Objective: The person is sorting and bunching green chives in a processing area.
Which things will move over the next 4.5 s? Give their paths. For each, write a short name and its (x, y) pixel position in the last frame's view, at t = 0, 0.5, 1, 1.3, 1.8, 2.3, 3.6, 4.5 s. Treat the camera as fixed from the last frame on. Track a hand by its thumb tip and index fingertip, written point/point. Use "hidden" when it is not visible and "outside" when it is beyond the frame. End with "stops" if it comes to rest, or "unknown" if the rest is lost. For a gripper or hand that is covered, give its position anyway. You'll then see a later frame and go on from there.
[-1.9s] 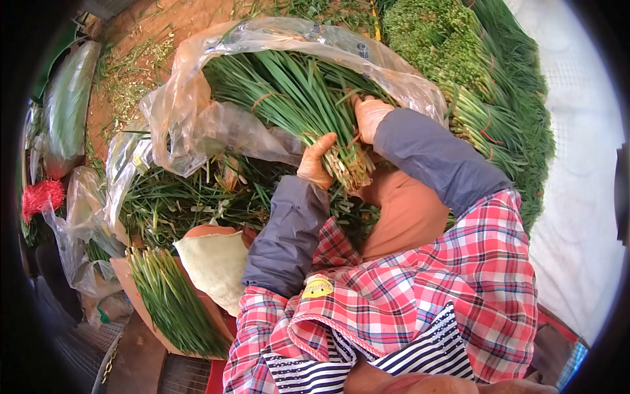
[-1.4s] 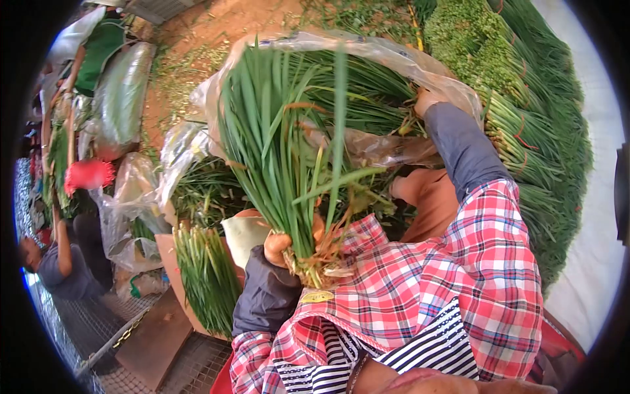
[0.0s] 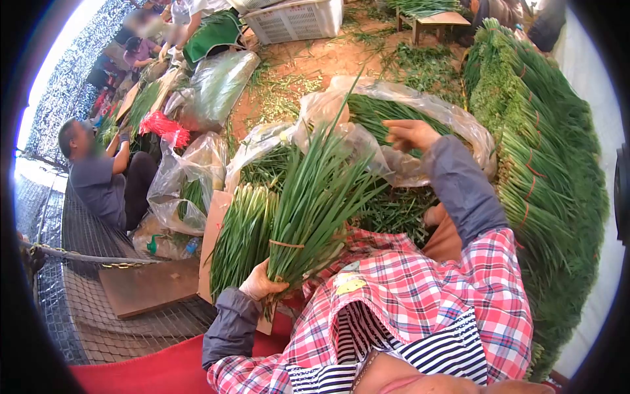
bunch of green chives: (310, 207) (329, 210) (330, 209) (327, 210) (325, 208) (295, 206) (237, 214) (378, 64)
few loose chive leaves: hidden hidden hidden hidden (455, 95) (443, 72) (330, 180) hidden
left hand: (289, 285)/(288, 260) (296, 283)/(288, 261) (311, 289)/(292, 261) (312, 275)/(296, 251) (310, 277)/(295, 255) (308, 273)/(298, 257) (284, 269)/(277, 252) (392, 161)/(387, 127)
right hand: (393, 129)/(386, 124) (368, 133)/(361, 134) (375, 145)/(367, 148) (379, 134)/(375, 136) (525, 46)/(516, 41) (517, 28)/(509, 23) (378, 189)/(376, 189) (387, 82)/(359, 61)

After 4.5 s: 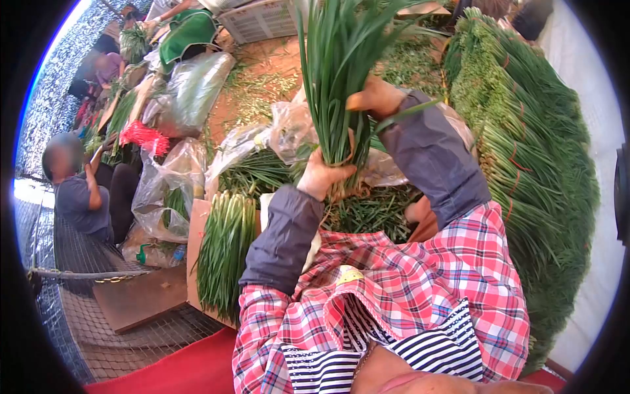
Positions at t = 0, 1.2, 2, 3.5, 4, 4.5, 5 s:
bunch of green chives: (340, 84) (431, 136) (265, 175) (286, 190) (295, 211) (288, 232) (290, 236)
left hand: (354, 169)/(349, 138) (370, 176)/(403, 194) (282, 197)/(287, 174) (283, 244)/(278, 229) (292, 262)/(285, 236) (283, 278)/(285, 267) (281, 284)/(286, 268)
right hand: (345, 103)/(322, 82) (401, 139)/(415, 119) (391, 140)/(391, 114) (301, 184)/(312, 131) (314, 182)/(316, 173) (323, 198)/(329, 194) (315, 218)/(310, 199)

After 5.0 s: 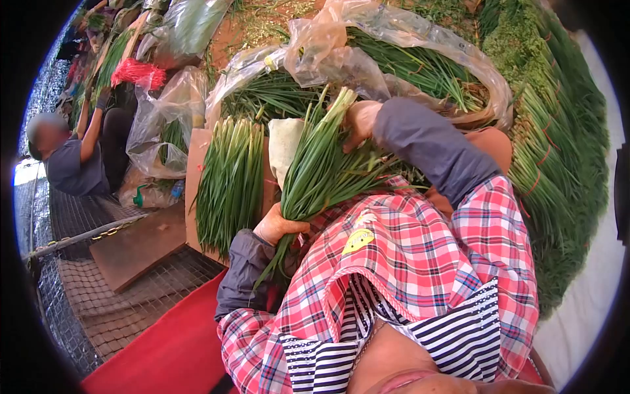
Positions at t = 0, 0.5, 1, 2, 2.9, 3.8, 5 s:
bunch of green chives: (320, 167) (321, 173) (312, 183) (256, 153) (303, 151) (313, 151) (317, 177)
left hand: (309, 226)/(313, 207) (304, 231)/(307, 221) (297, 241)/(298, 227) (262, 225)/(267, 207) (312, 207)/(308, 192) (310, 213)/(310, 192) (261, 188)/(284, 168)
right hand: (350, 148)/(343, 126) (393, 100)/(392, 98) (393, 75)/(393, 79) (377, 126)/(371, 108) (336, 139)/(344, 130) (367, 106)/(359, 98) (383, 143)/(381, 132)

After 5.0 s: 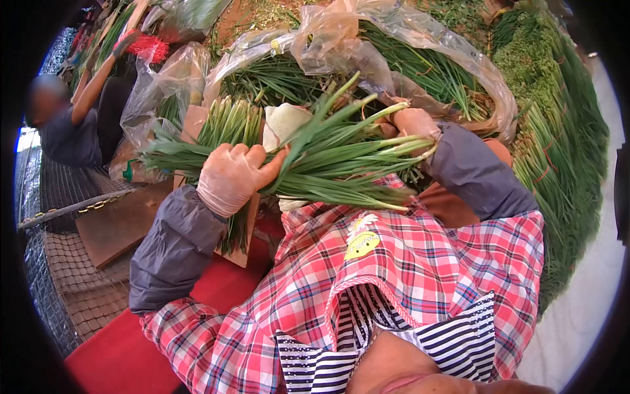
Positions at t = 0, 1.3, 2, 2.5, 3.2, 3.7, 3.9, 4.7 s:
bunch of green chives: (315, 163) (325, 158) (330, 157) (327, 161) (337, 159) (337, 161) (336, 154) (313, 158)
left hand: (258, 168)/(284, 149) (280, 179)/(304, 157) (276, 183)/(294, 144) (277, 188)/(298, 155) (281, 192)/(300, 160) (288, 193)/(308, 161) (284, 188)/(294, 151) (267, 201)/(264, 172)
right hand: (384, 136)/(382, 125) (354, 101)/(351, 99) (364, 111)/(366, 102) (350, 115)/(353, 117) (351, 118)/(350, 115) (342, 133)/(346, 131) (349, 124)/(347, 118) (440, 68)/(442, 66)

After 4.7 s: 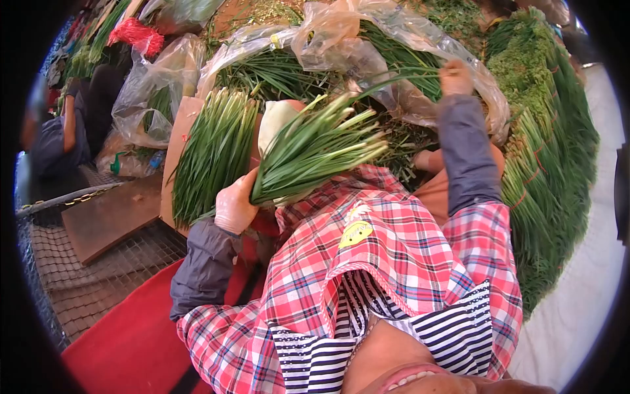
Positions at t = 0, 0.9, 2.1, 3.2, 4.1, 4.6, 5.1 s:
bunch of green chives: (310, 153) (304, 155) (319, 163) (298, 146) (305, 146) (306, 151) (315, 151)
left hand: (262, 195)/(260, 165) (273, 200)/(264, 173) (265, 202)/(281, 172) (288, 203)/(287, 206) (300, 206)/(300, 203) (299, 210)/(302, 198) (311, 209)/(310, 196)
right hand: (439, 69)/(441, 67) (348, 133)/(351, 118) (390, 101)/(386, 85) (400, 90)/(394, 91) (389, 86)/(392, 84) (373, 94)/(374, 92) (328, 92)/(328, 98)

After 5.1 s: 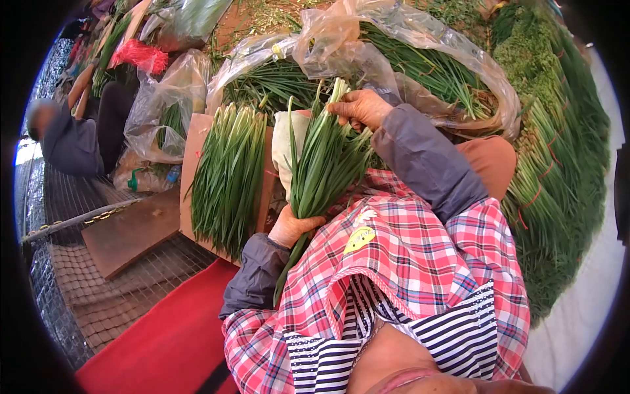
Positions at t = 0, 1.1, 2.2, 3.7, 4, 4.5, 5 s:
bunch of green chives: (323, 163) (327, 162) (318, 125) (331, 125) (318, 133) (319, 86) (333, 94)
left hand: (322, 219)/(322, 206) (316, 215)/(318, 201) (311, 185)/(313, 193) (329, 178)/(329, 172) (313, 189)/(314, 180) (319, 147)/(321, 126) (325, 163)/(322, 136)
right hand: (329, 105)/(331, 110) (411, 46)/(409, 50) (369, 106)/(363, 106) (388, 107)/(379, 115) (422, 107)/(427, 100) (369, 157)/(361, 170) (440, 102)/(360, 65)

